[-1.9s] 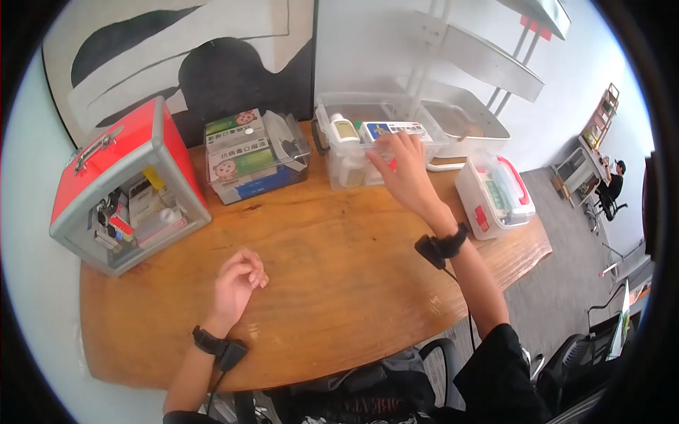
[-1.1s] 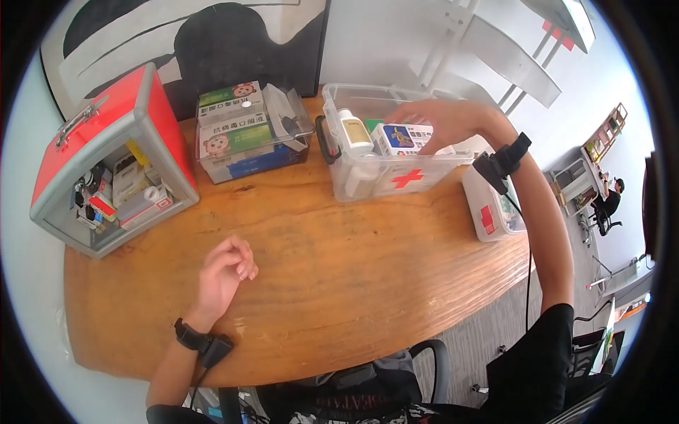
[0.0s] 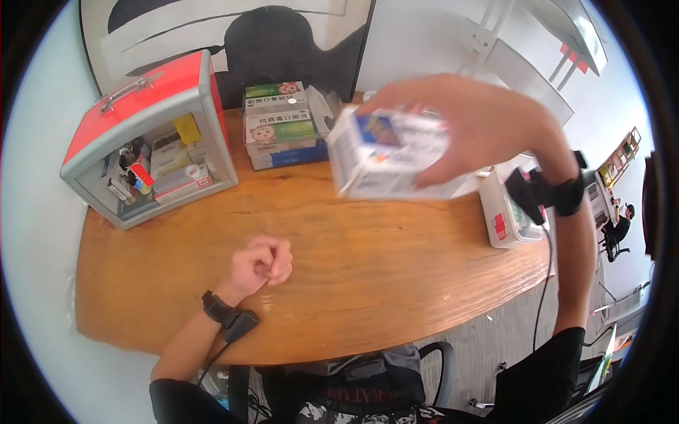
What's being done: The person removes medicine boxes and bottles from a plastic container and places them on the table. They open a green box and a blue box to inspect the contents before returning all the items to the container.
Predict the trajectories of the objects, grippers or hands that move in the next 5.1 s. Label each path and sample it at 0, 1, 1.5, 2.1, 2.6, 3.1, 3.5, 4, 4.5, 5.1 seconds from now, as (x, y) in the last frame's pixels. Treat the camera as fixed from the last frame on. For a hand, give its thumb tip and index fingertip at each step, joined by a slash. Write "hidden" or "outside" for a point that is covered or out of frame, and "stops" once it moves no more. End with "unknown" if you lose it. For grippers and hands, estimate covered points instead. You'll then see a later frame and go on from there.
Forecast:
white medicine box with blue picture: (395, 155) (299, 196) stops
white medicine box with blue stripe: hidden (426, 153) (424, 153) (435, 147) (311, 145) (284, 181) (297, 188) stops
green and white medicine box: (416, 129) (416, 129) (416, 129) (416, 129) (416, 129) (416, 129) (416, 129) (426, 117) (285, 173) (283, 170)
left hand: (269, 263)/(268, 271) (285, 285)/(286, 291) (284, 282)/(286, 291) stops
right hand: (426, 174)/(370, 116) (446, 159)/(433, 146) (435, 170)/(419, 148) (441, 148)/(431, 130) (305, 127)/(289, 104) (284, 154)/(272, 146) (433, 140)/(425, 125) (434, 123)/(434, 106) (275, 150)/(274, 144) (440, 168)/(427, 152)

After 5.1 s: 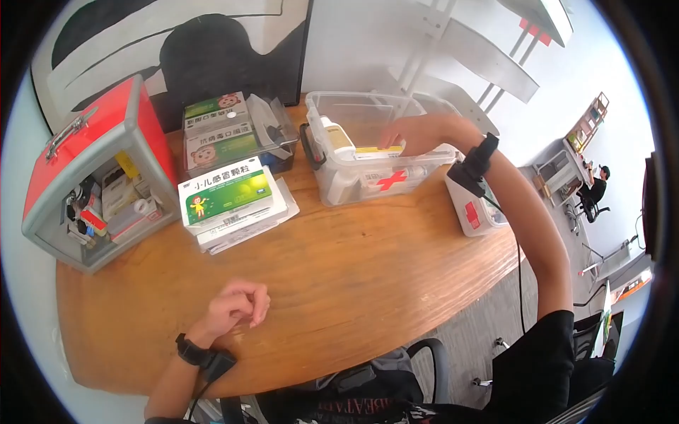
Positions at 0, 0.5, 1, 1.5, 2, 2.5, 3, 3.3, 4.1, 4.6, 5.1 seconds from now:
small white spray bottle: hidden (391, 149) (287, 131) (294, 178) stops
white medicine box with blue picture: hidden hidden hidden hidden hidden (377, 157) (396, 142) (400, 130) (248, 280) stops
narrow yellow medicine box: (378, 151) (378, 151) (378, 151) (378, 151) (378, 151) (378, 151) (378, 151) (378, 151) (378, 151) (362, 154) (222, 236)
left hand: (251, 311)/(252, 318) (250, 313)/(250, 318) (250, 312)/(254, 320) (251, 314)/(253, 320) (250, 313)/(254, 319) (250, 312)/(251, 318) (253, 310)/(253, 319) (272, 345)/(276, 354) (290, 331)/(308, 322) stops
right hand: (399, 164)/(383, 149) (395, 160)/(382, 147) (289, 114)/(282, 97) (291, 163)/(289, 153) (387, 171)/(364, 145) (388, 170)/(375, 152) (397, 138)/(393, 120) (399, 126)/(378, 88) (376, 146)/(367, 135) (377, 166)/(365, 152) (291, 240)/(245, 207)

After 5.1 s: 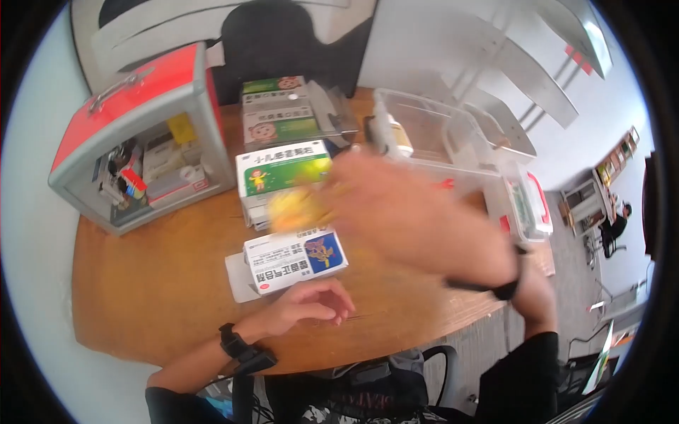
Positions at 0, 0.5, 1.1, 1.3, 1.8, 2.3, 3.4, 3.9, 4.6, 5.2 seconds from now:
narrow yellow medicine box: (300, 209) (292, 239) stops
small white box with dark blue label: hidden hidden hidden hidden (449, 114) (355, 229) (362, 227) stops
white pill bottle: (399, 136) (399, 136) (427, 116) (439, 107) (481, 78) (371, 202) (397, 220) stops
white pill bottle: (397, 179) (397, 179) (397, 179) (397, 179) (397, 179) (397, 179) hidden (395, 286) (363, 271) (363, 271)
clear plastic container with red cross: (435, 145) (435, 145) (435, 145) (435, 145) (435, 145) (435, 145) (435, 145) (435, 145) (449, 175) (462, 256)
left hand: (334, 314)/(349, 310) (328, 302)/(339, 303) (328, 303)/(339, 304) (329, 303)/(339, 304) (329, 304)/(340, 304) (329, 308)/(339, 310) (327, 306)/(338, 308) (328, 307)/(338, 308) (324, 315)/(332, 317) (321, 332)/(322, 340)
right hand: (359, 223)/(320, 185) (404, 100)/(415, 97) (392, 146)/(392, 143) (387, 147)/(390, 143) (473, 111)/(472, 84) (367, 226)/(389, 200) (404, 174)/(396, 160) (399, 298)/(400, 275) (480, 201)/(495, 199) (475, 341)/(469, 326)

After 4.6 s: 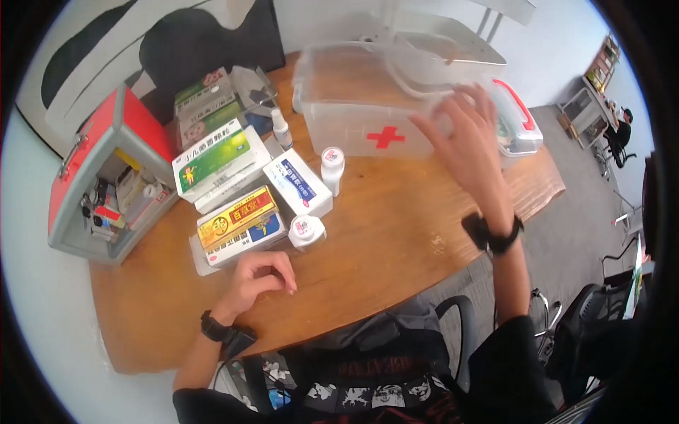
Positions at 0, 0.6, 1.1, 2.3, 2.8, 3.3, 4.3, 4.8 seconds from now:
white pill bottle: (332, 170) (332, 170) (332, 170) (332, 170) (332, 170) (329, 170) (405, 158) (396, 167)
white pill bottle: (307, 232) (307, 232) (307, 231) hidden (368, 159) stops
clear plastic container with red cross: (387, 104) (425, 189) (423, 198) (423, 198) (423, 198) (423, 198) (395, 206) (397, 207)
left hand: (281, 286)/(288, 286) (270, 303)/(273, 311) (312, 247)/(302, 213) (370, 164)/(377, 148) (331, 124)/(331, 107) (326, 179)/(321, 149) (412, 161)/(401, 144) (393, 175)/(390, 149)
right hand: (419, 120)/(442, 112) (438, 295)/(436, 275) (350, 316)/(351, 312) (332, 312)/(332, 298) (335, 309)/(330, 299) (489, 311)/(497, 293) (479, 245)/(466, 236) (479, 247)/(465, 236)

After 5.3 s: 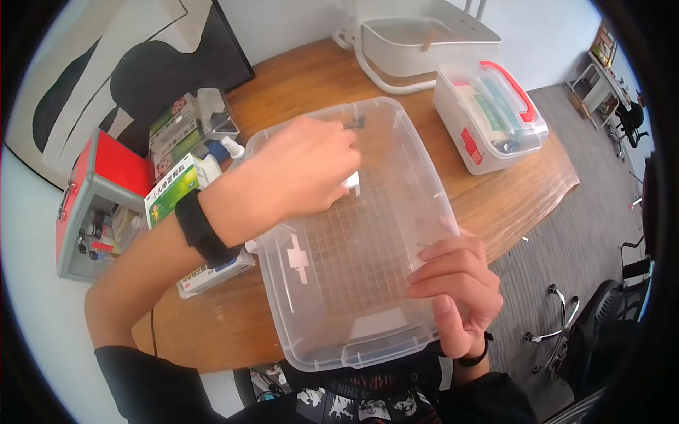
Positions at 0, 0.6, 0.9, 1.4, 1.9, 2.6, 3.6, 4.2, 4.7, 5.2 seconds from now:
green and white medicine box: (173, 191) (173, 191) (173, 191) (173, 191) (173, 191) (173, 191) (173, 191) (172, 198) (165, 256) (242, 360)
small white spray bottle: (233, 149) (237, 152) (239, 154) (242, 156) (256, 72) (376, 176) hidden (367, 156) stops
white pill bottle: (351, 182) (339, 168) stops
clear plastic container with red cross: (352, 233) (356, 234) (350, 231) (348, 227) (352, 229) (352, 231) (353, 272) (337, 220) (335, 239) (335, 239)
left hand: (341, 192)/(333, 170) (339, 174)/(340, 144) (246, 125)/(244, 105) (233, 152)/(239, 143) (230, 91)/(246, 47) (367, 179)/(361, 161) (310, 189)/(335, 145) (160, 235)/(135, 199) (151, 287)/(110, 246) (222, 371)/(195, 378)
right hand: (431, 306)/(414, 292) (431, 302)/(419, 290) (431, 302)/(420, 292) (433, 303)/(423, 296) (433, 303)/(426, 296) (431, 302)/(425, 297) (433, 299)/(417, 291) (456, 260)/(432, 253) (444, 369)/(476, 331) (255, 386)/(237, 369)

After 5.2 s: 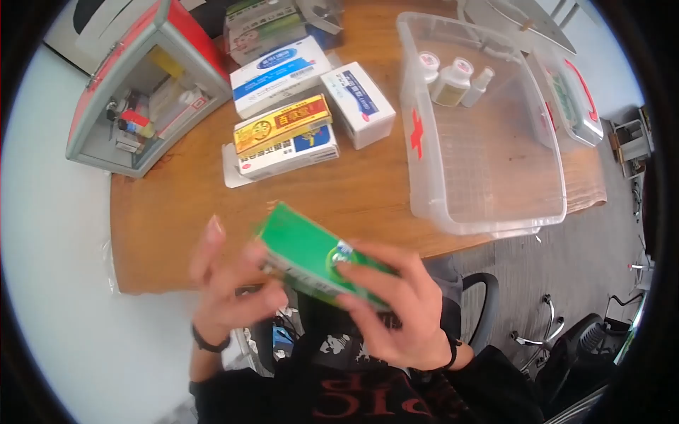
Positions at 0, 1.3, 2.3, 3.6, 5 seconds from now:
green and white medicine box: (324, 260) (315, 247) (306, 237) (289, 253) (298, 232)
left hand: (280, 277)/(270, 278) (339, 278)/(333, 271) (335, 253)/(267, 219) (323, 284)/(267, 238) (309, 261)/(332, 226)
right hand: (343, 295)/(345, 262) (341, 286)/(364, 247) (341, 307)/(336, 280) (311, 323)/(309, 234) (330, 251)/(341, 231)

